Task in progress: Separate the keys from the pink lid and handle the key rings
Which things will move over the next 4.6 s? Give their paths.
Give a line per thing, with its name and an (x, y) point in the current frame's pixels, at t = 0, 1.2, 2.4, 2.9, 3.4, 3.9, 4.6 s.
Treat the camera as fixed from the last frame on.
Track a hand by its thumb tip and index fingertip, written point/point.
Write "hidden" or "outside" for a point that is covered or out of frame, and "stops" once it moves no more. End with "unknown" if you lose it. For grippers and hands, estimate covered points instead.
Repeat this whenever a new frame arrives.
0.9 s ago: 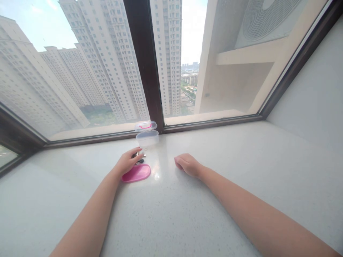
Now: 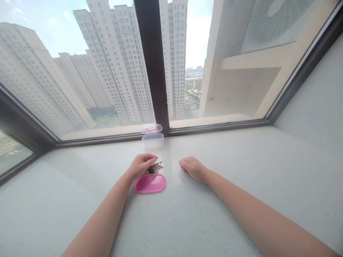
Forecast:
pink oval lid: (151, 184) (154, 192) (154, 192) (154, 192) (153, 195) (153, 199) (153, 199)
gold bow-shaped clip: hidden (160, 172) hidden hidden (164, 177) stops
dark and silver metal clips: (157, 166) (162, 168) (162, 168) (162, 170) stops
left hand: (156, 159)/(158, 160) (149, 156)/(152, 156) (165, 158)/(167, 159) (162, 160)/(168, 167) (168, 166)/(173, 167) (162, 161)/(166, 161) (152, 149)/(151, 149)

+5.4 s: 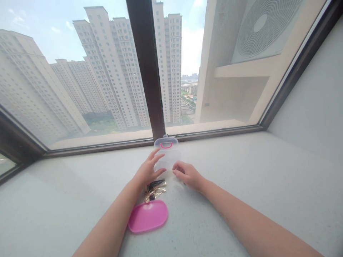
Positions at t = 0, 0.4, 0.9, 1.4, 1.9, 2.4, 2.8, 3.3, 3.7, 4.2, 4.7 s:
pink oval lid: (148, 216) (148, 216) (148, 216) (148, 216) (148, 216) (148, 216) (148, 216) (139, 216) (138, 217) (145, 207) (128, 196)
gold bow-shaped clip: (149, 194) (149, 194) (149, 194) (149, 194) (149, 194) (149, 194) (148, 193) (140, 194) (141, 185) (156, 231) (139, 222)
gold bow-shaped clip: (160, 191) (160, 191) (160, 191) (160, 191) (160, 191) (160, 191) (160, 194) (163, 189) (167, 197) (165, 192) (161, 199)
slim gold hairpin: hidden hidden hidden hidden hidden hidden hidden hidden hidden (140, 196) (138, 187)
left hand: (164, 170)/(165, 155) (161, 168)/(165, 162) (162, 167)/(166, 160) (162, 166)/(164, 154) (155, 158)/(154, 151) (151, 173)/(150, 176) (150, 199)/(150, 194) (140, 193)/(143, 197) (141, 187)/(141, 192) (152, 234)/(149, 238) (134, 221)/(133, 225)
right hand: (174, 172)/(174, 173) (175, 173)/(176, 176) (179, 167)/(176, 159) (179, 167)/(177, 157) (180, 167)/(178, 156) (168, 192)/(163, 184) (168, 196)/(162, 194) (170, 192)/(169, 193) (168, 184)/(173, 190) (166, 184)/(173, 189) (167, 202)/(175, 197)

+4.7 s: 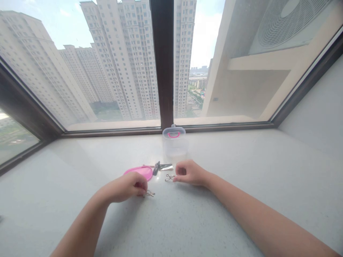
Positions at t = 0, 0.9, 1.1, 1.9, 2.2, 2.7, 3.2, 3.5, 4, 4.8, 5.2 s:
pink oval lid: (138, 173) (135, 178) (126, 182) (131, 175) stops
gold bow-shaped clip: (150, 194) (139, 163) (137, 161) (160, 168) (165, 166) (172, 164) (167, 161) (166, 161) (169, 165) stops
gold bow-shaped clip: (169, 178) (170, 168) (171, 168) (172, 163) (175, 162) (177, 160) (183, 160) (179, 160) (179, 165) (179, 161) (177, 162)
left hand: (145, 192)/(144, 196) (136, 162)/(136, 168) (135, 160)/(135, 166) (160, 165)/(160, 166) (170, 170)/(167, 162) (172, 168)/(170, 157) (171, 166)/(170, 163) (172, 165)/(169, 165) (172, 171)/(173, 168) stops
right hand: (174, 181)/(181, 178) (175, 171)/(179, 174) (175, 172)/(179, 173) (175, 165)/(175, 169) (175, 164)/(178, 168) (178, 165)/(179, 169) (179, 169)/(179, 168) (177, 168)/(179, 169) (178, 173)/(177, 171) (177, 168)/(177, 171) (176, 171)/(176, 171)

